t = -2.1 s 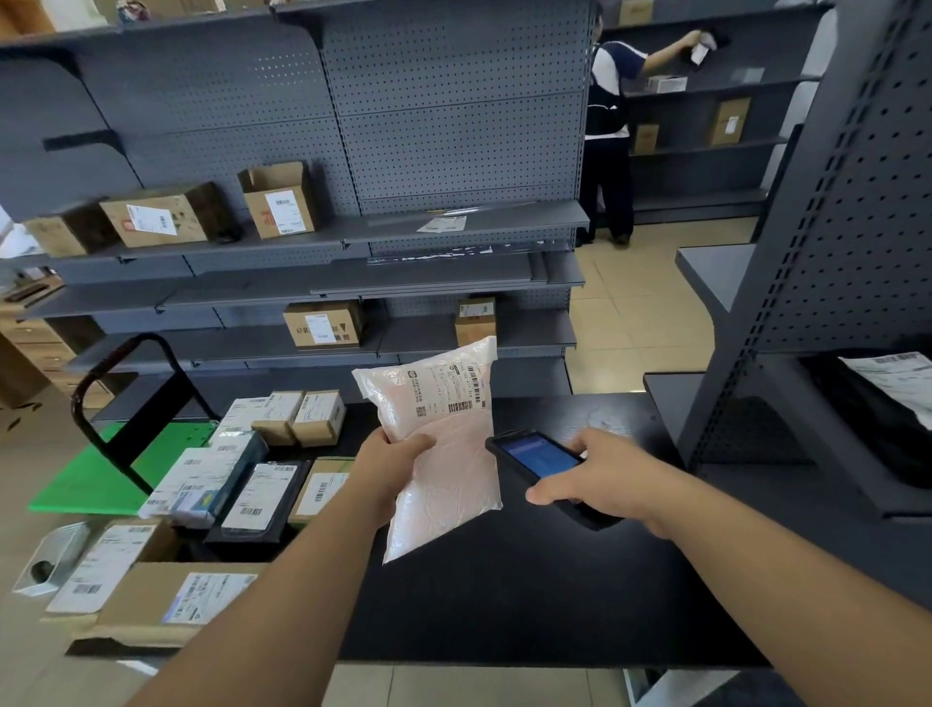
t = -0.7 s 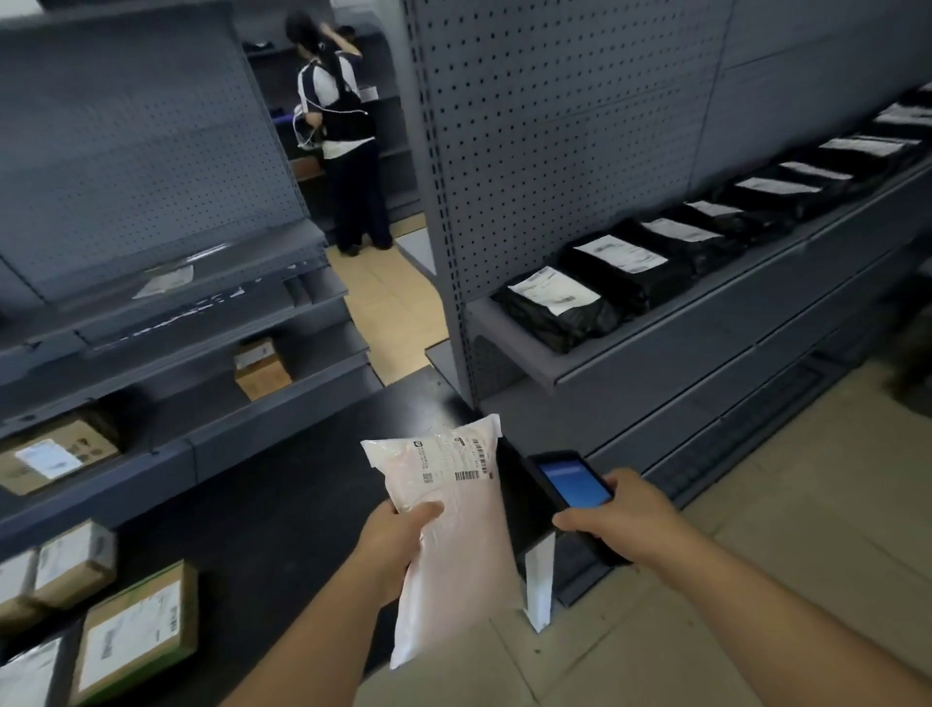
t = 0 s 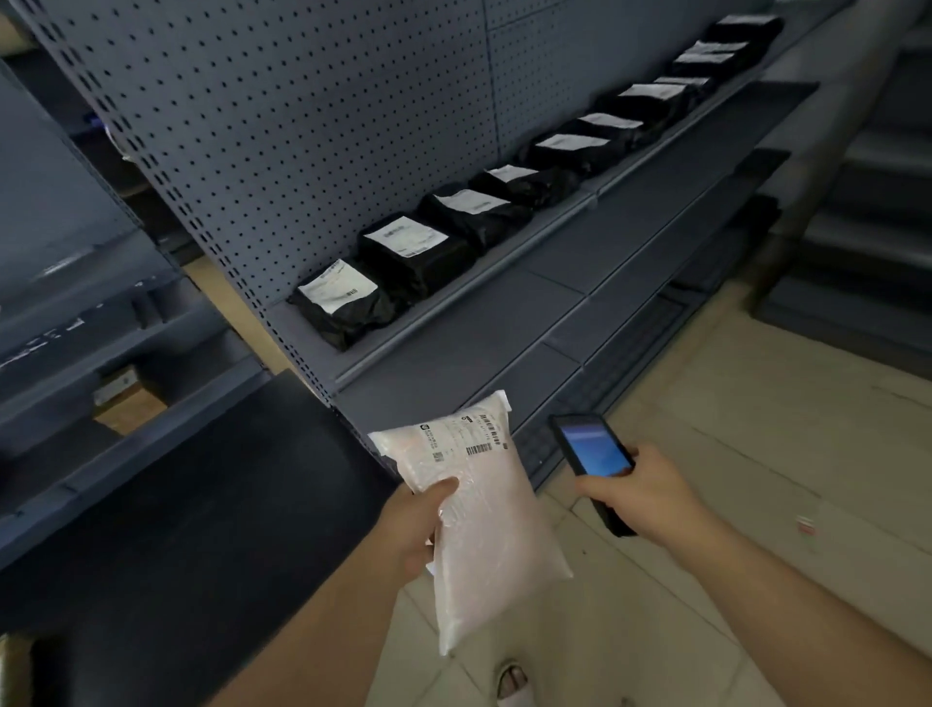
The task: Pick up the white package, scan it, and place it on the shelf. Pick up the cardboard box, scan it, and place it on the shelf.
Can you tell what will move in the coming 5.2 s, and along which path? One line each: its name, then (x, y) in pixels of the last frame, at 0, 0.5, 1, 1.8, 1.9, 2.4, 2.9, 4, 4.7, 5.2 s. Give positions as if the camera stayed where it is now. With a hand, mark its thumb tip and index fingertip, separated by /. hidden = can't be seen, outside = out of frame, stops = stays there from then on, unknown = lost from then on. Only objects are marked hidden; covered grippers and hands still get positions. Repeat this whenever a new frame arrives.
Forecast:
white padded package: (478, 510) (481, 421) (480, 386) (421, 403) (420, 403) (403, 393) (403, 370) (388, 379) hidden hidden
black handheld scanner: (600, 465) (578, 371) (548, 344) (476, 364) (473, 364) (468, 368) (466, 359) (296, 492) outside outside
left hand: (458, 486)/(458, 476) (460, 416)/(462, 417) (453, 397)/(452, 404) (382, 406)/(384, 413) (380, 403)/(383, 410) (364, 387)/(358, 403) (394, 403)/(358, 406) (233, 603)/(150, 652) outside outside
right hand: (571, 492)/(603, 469) (552, 390)/(584, 368) (531, 357)/(553, 340) (464, 378)/(481, 355) (462, 377)/(476, 354) (458, 380)/(472, 360) (455, 375)/(472, 355) (311, 531)/(299, 477) outside outside

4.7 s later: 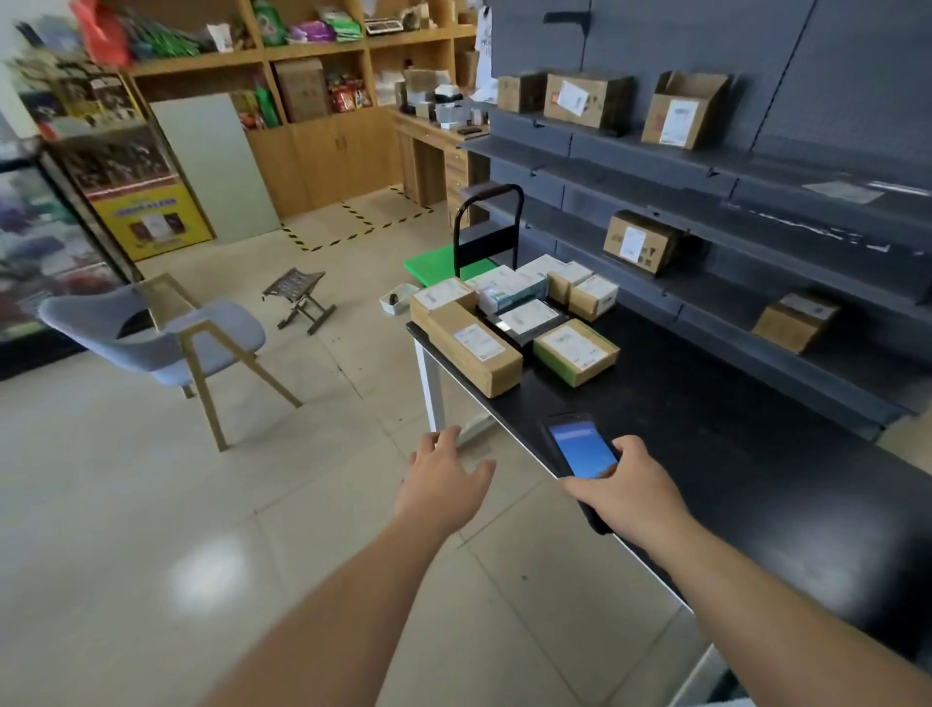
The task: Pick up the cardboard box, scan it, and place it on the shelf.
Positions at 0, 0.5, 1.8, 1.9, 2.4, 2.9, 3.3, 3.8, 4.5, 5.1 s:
black handheld scanner: (587, 461) (559, 348) (516, 324) (517, 323) (519, 322) (526, 330) (539, 333) (588, 310) (581, 280) (572, 275)
long brown cardboard box: (475, 350) (475, 350) (469, 339) (470, 341) (472, 349) (472, 363) (478, 343) (518, 286) (524, 221) (517, 224)
left hand: (490, 454)/(459, 422) (485, 353)/(453, 340) (459, 325)/(438, 344) (463, 324)/(439, 348) (465, 332)/(450, 347) (466, 348)/(454, 362) (479, 330)/(457, 340) (525, 269)/(485, 274) (536, 207)/(490, 200) (529, 205)/(486, 202)
right hand: (566, 483)/(608, 452) (540, 359)/(571, 343) (500, 327)/(530, 323) (499, 326)/(530, 323) (503, 329)/(529, 322) (509, 337)/(538, 330) (522, 339)/(553, 332) (571, 319)/(606, 303) (564, 292)/(602, 276) (553, 288)/(591, 275)

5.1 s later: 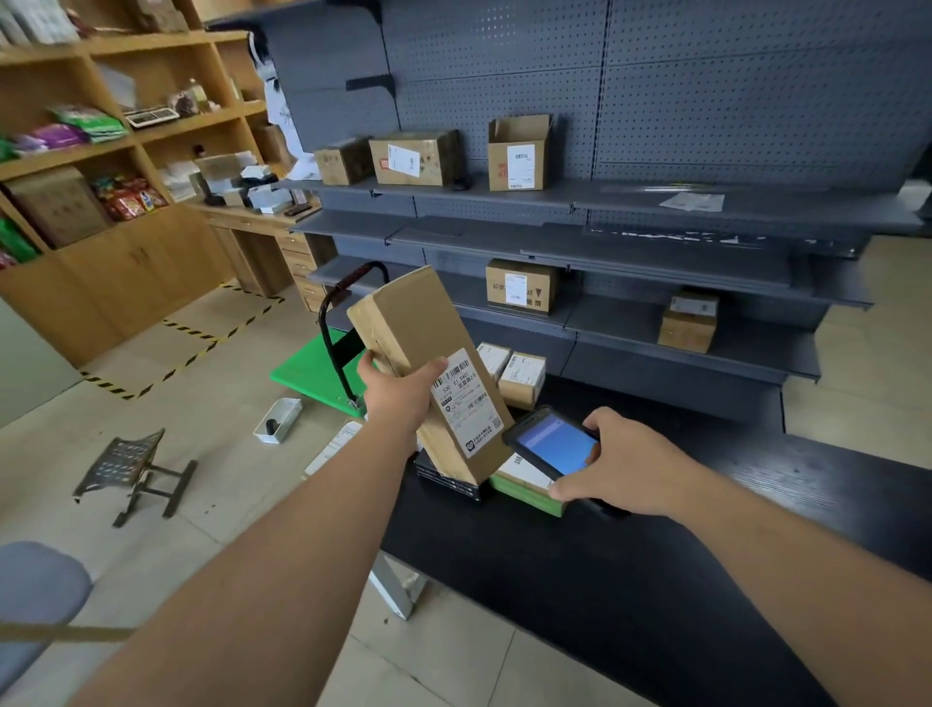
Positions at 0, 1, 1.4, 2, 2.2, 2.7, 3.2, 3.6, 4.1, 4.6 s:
black handheld scanner: (561, 452) outside hidden hidden hidden hidden hidden hidden hidden outside
long brown cardboard box: (434, 375) (775, 578) outside outside hidden hidden hidden outside outside outside
left hand: (449, 354)/(375, 352) (800, 549)/(726, 500) outside unknown
right hand: (551, 494)/(580, 435) outside unknown

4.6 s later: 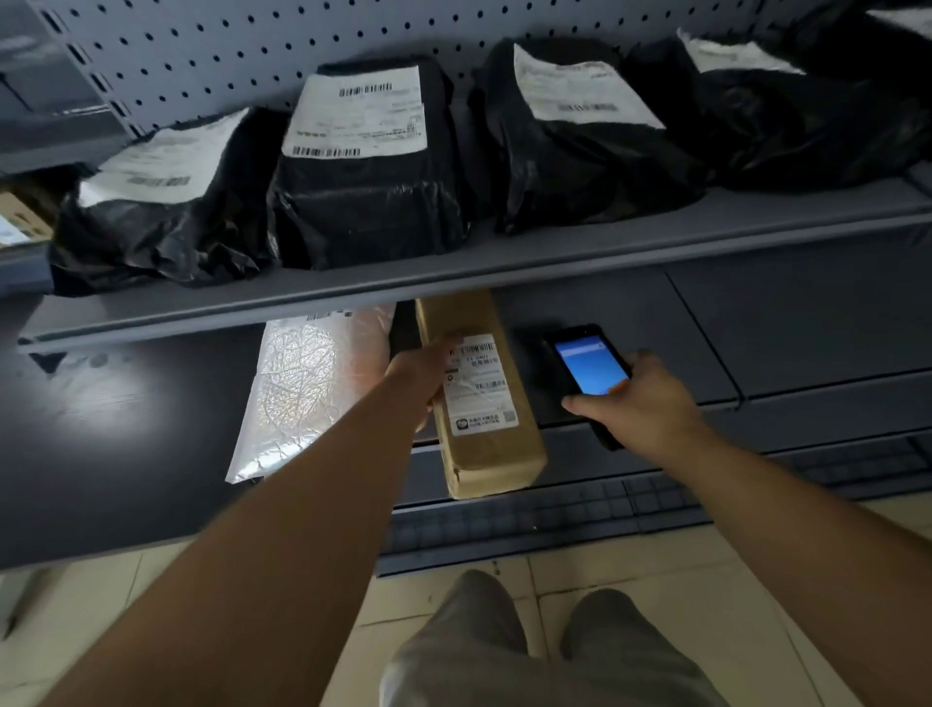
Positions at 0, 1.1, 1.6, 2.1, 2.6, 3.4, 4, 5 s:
black handheld scanner: (594, 375) (618, 376) (623, 414) (216, 569) outside outside outside outside
long brown cardboard box: (479, 383) (468, 366) (460, 369) (460, 369) hidden hidden hidden hidden
left hand: (464, 339)/(460, 362) (431, 313)/(416, 328) (393, 429)/(335, 433) outside outside outside outside outside
right hand: (564, 396)/(620, 362) (586, 405)/(632, 372) (600, 473)/(640, 409) (174, 699)/(262, 526) outside outside outside outside

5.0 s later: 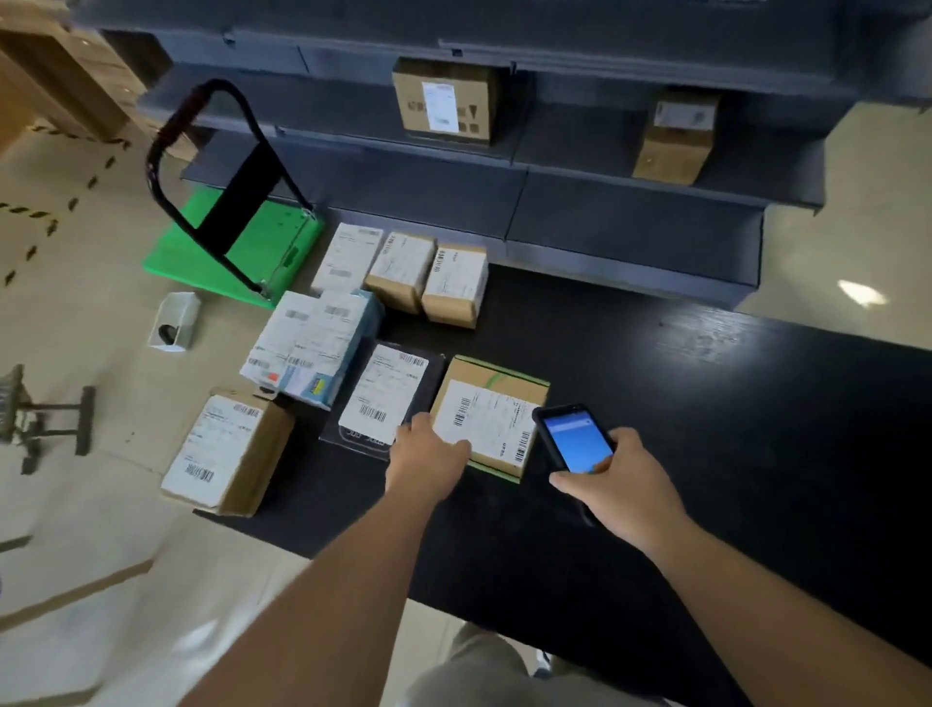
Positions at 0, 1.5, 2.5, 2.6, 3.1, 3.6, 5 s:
black handheld scanner: (580, 449) (612, 494) (738, 621) (747, 644) (744, 647) (719, 646) outside
flat cardboard box with green sides: (489, 418) (519, 420) (572, 510) (580, 508) (580, 457) (571, 433) outside
left hand: (464, 441)/(428, 419) (493, 450)/(454, 415) (543, 501)/(502, 435) (553, 502)/(511, 429) (545, 442)/(510, 367) (533, 415)/(495, 341) outside
right hand: (556, 477)/(601, 443) (578, 505)/(655, 493) (701, 671)/(768, 594) outside/(770, 617) outside/(778, 594) outside/(756, 598) outside

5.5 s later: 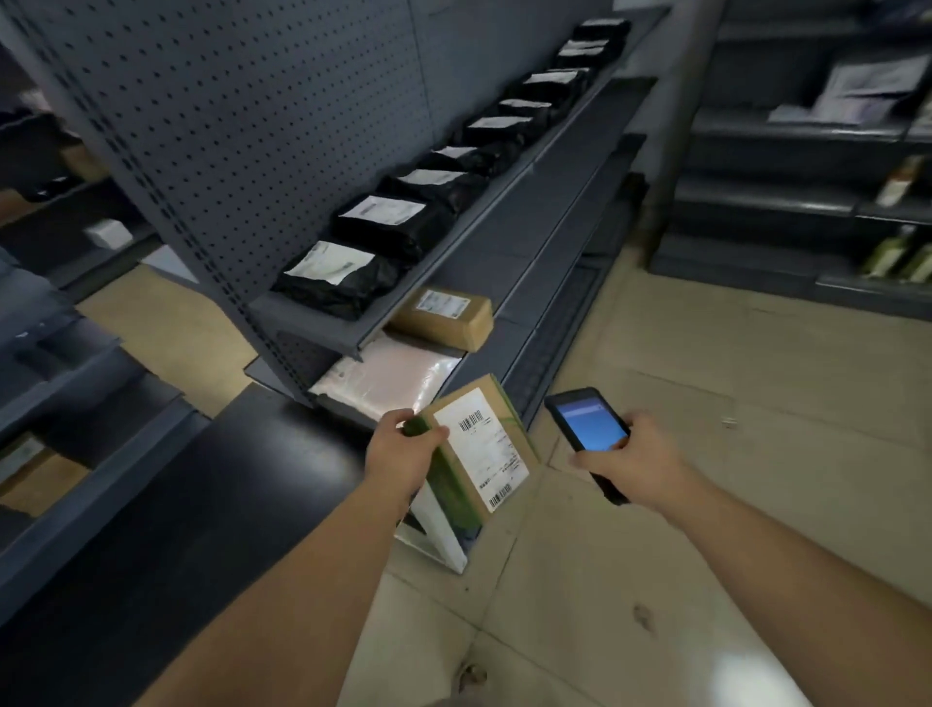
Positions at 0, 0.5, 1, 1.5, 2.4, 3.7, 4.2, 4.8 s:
black handheld scanner: (593, 434) (655, 325) (669, 249) (638, 204) (554, 204) (505, 234) (511, 237) (538, 213)
flat cardboard box with green sides: (475, 452) (555, 341) (576, 280) (569, 251) (525, 250) (469, 283) (470, 278) (492, 245)
left hand: (444, 426)/(418, 413) (534, 311)/(516, 319) (554, 256)/(537, 256) (547, 235)/(522, 251) (503, 235)/(484, 263) (446, 289)/(441, 298) (445, 270)/(439, 285) (497, 254)/(480, 267)
right hand: (573, 465)/(610, 440) (635, 342)/(671, 330) (653, 261)/(682, 247) (632, 215)/(648, 203) (557, 213)/(562, 204) (506, 237)/(502, 231) (512, 240)/(510, 236) (542, 214)/(534, 215)

